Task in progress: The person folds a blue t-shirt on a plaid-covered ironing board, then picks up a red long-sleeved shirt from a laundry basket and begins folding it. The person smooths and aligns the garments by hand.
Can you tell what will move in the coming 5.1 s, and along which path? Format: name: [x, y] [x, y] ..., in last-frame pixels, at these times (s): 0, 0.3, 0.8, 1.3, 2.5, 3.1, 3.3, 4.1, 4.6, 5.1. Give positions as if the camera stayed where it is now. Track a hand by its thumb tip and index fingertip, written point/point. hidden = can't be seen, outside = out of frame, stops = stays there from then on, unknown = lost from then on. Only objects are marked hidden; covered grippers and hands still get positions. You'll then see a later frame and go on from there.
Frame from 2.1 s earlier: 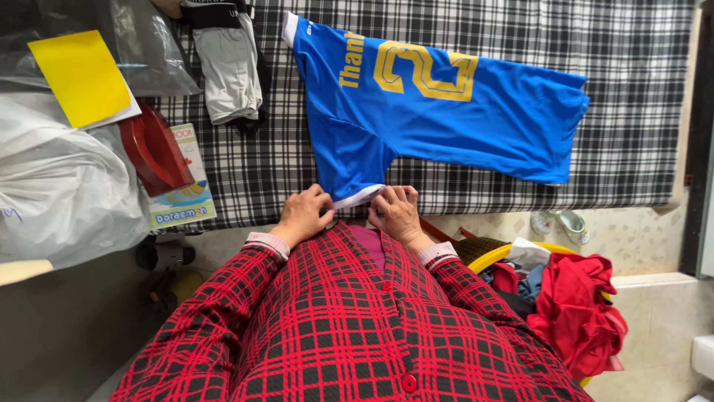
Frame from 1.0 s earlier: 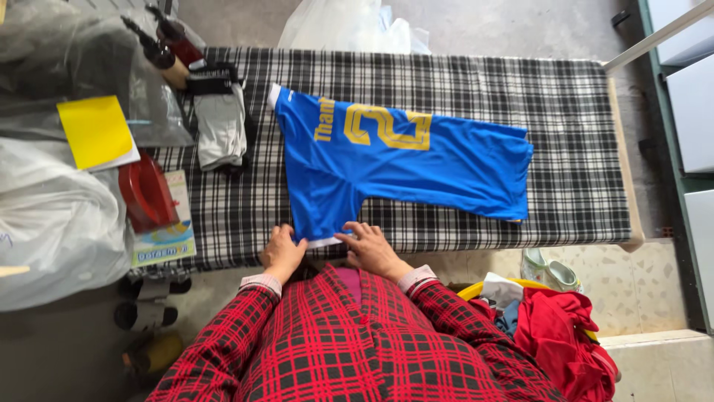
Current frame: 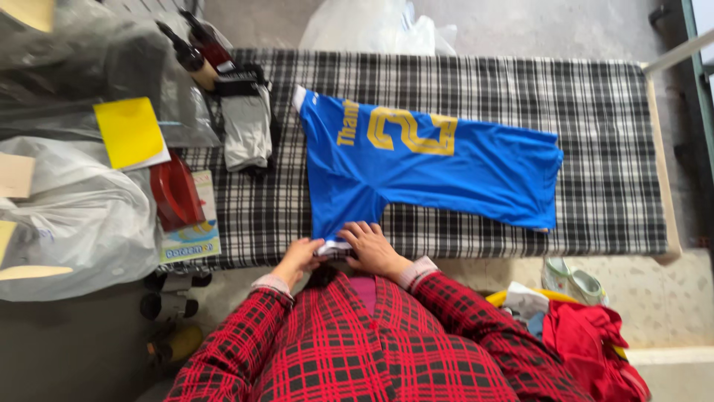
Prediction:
blue t-shirt with yellow number: [422, 163] [422, 162] [415, 162] [416, 162] [426, 152] [429, 154] [428, 147] [423, 150] stops
left hand: [322, 240]/[322, 242] [320, 241]/[324, 242] [321, 237]/[306, 230] [330, 241]/[331, 244] [335, 177]/[337, 159] [337, 142]/[326, 138] [331, 135]/[323, 136] [323, 140]/[320, 138] [318, 109]/[317, 107] [308, 136]/[301, 112]
right hand: [349, 261]/[338, 234] [358, 256]/[349, 238] [365, 259]/[351, 242] [340, 250]/[328, 219] [403, 170]/[399, 158] [411, 130]/[422, 107] [388, 159]/[388, 131] [387, 201]/[395, 190] [392, 197]/[395, 195] [414, 187]/[420, 182]

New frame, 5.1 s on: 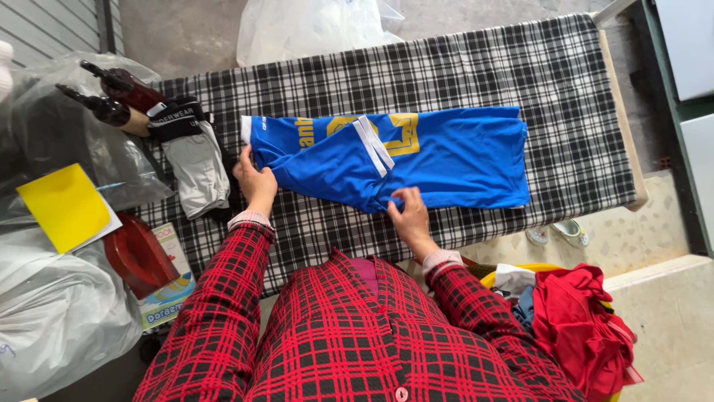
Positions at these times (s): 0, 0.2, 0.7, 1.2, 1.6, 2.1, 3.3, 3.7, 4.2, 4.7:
blue t-shirt with yellow number: [390, 160] [389, 159] [389, 161] [386, 160] [389, 167] [387, 185] [386, 177] [386, 177] [386, 177] [374, 180]
left hand: [265, 171]/[250, 147] [263, 166]/[277, 150] [263, 165]/[275, 160] [277, 169]/[263, 168] [273, 177]/[265, 180] [272, 229]/[264, 232] [338, 157]/[324, 130] [357, 232]/[367, 202] [356, 241]/[362, 212] [354, 241]/[362, 213]
right hand: [388, 203]/[393, 196] [380, 186]/[379, 167] [357, 151]/[358, 133] [352, 177]/[362, 142] [362, 191]/[367, 159] [363, 220]/[363, 188] [423, 216]/[438, 189] [404, 230]/[397, 203] [425, 214]/[429, 188] [511, 187]/[515, 197]

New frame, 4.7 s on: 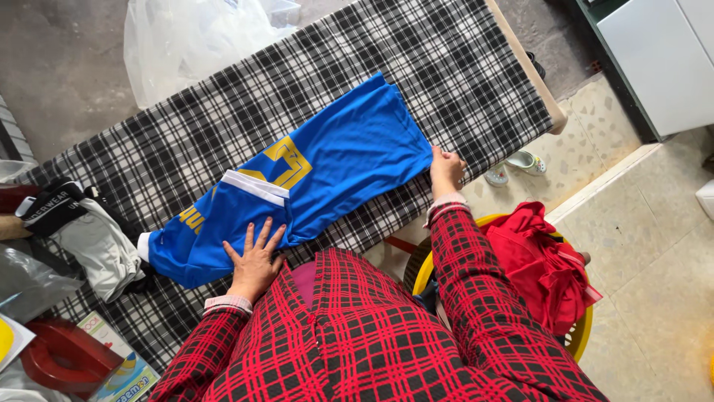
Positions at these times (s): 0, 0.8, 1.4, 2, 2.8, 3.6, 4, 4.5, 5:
left hand: [285, 257]/[284, 227] [283, 256]/[284, 222] [281, 246]/[285, 238] [300, 241]/[287, 207] [282, 204]/[264, 176] [268, 211]/[240, 188] [245, 221]/[227, 199] [238, 247]/[214, 223] [174, 270]/[157, 283]
right hand: [434, 148]/[442, 156] [414, 157]/[432, 131] [375, 145]/[383, 118] [406, 152]/[418, 126] [339, 123]/[336, 98] [376, 112]/[379, 87] [273, 214]/[259, 185] [266, 213]/[254, 180] [219, 237]/[212, 203]

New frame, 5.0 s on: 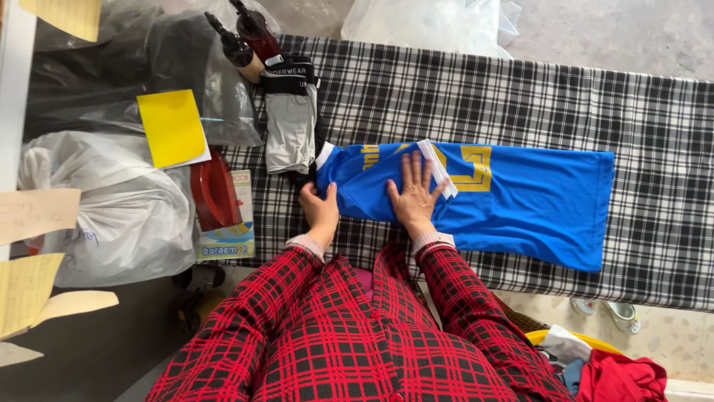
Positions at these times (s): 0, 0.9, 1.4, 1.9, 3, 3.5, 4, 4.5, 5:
blue t-shirt with yellow number: [460, 199] [465, 188] [467, 190] [461, 196] [452, 192] [434, 190] [412, 191] [413, 187] [394, 186]
left hand: [334, 183]/[310, 182] [340, 158]/[343, 153] [342, 157]/[346, 148] [338, 186]/[332, 155] [533, 186]/[521, 175] [484, 218]/[513, 161] [465, 195]/[463, 194] [369, 152]/[368, 143] [344, 143]/[343, 125]
right hand: [386, 184]/[405, 154] [349, 213]/[369, 171] [354, 208]/[349, 174] [510, 187]/[540, 178] [575, 217]/[587, 210] [481, 244]/[481, 229] [442, 259]/[449, 245] [387, 234]/[386, 198] [421, 190]/[433, 173]

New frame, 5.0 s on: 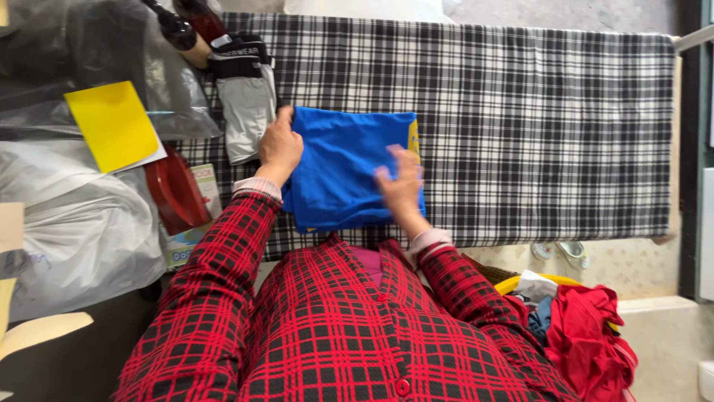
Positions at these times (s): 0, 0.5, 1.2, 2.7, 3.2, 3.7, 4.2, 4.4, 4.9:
blue t-shirt with yellow number: [353, 169] [355, 174] [404, 174] [441, 158] [446, 160] [446, 158] [418, 168] [412, 170] [404, 169]
left hand: [294, 127]/[291, 108] [376, 170]/[378, 140] [437, 113]/[439, 107] [341, 125]/[337, 113] [379, 192]/[365, 176] [394, 181]/[379, 175] [357, 168]/[336, 161] [347, 149]/[333, 155] [312, 120]/[298, 111]
right hand: [379, 170]/[390, 151] [413, 145]/[428, 138] [463, 203]/[465, 203] [388, 201]/[402, 165] [387, 222]/[396, 184] [503, 200]/[515, 198] [471, 211]/[478, 218] [449, 154]/[458, 146] [425, 140]/[442, 118]

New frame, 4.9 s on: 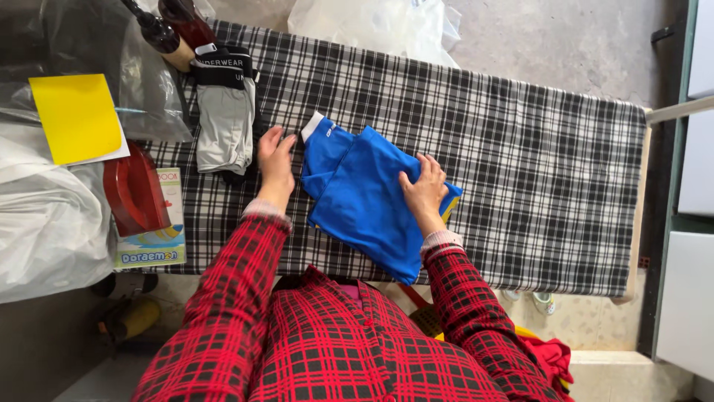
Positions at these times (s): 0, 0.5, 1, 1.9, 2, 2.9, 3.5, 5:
blue t-shirt with yellow number: [377, 201] [362, 197] [359, 192] [366, 185] [366, 185] [373, 185] [402, 217] [375, 196]
left hand: [292, 142]/[279, 131] [319, 211]/[304, 207] [313, 204]/[305, 200] [340, 204]/[350, 174] [342, 204]/[351, 175] [393, 267]/[412, 265] [412, 278]/[433, 274] [364, 179]/[342, 153]
right hand: [401, 175]/[420, 155] [358, 144]/[355, 123] [357, 131]/[357, 125] [387, 209]/[405, 185] [410, 214]/[432, 194] [443, 189]/[456, 191] [475, 230]/[480, 217] [405, 191]/[411, 186]

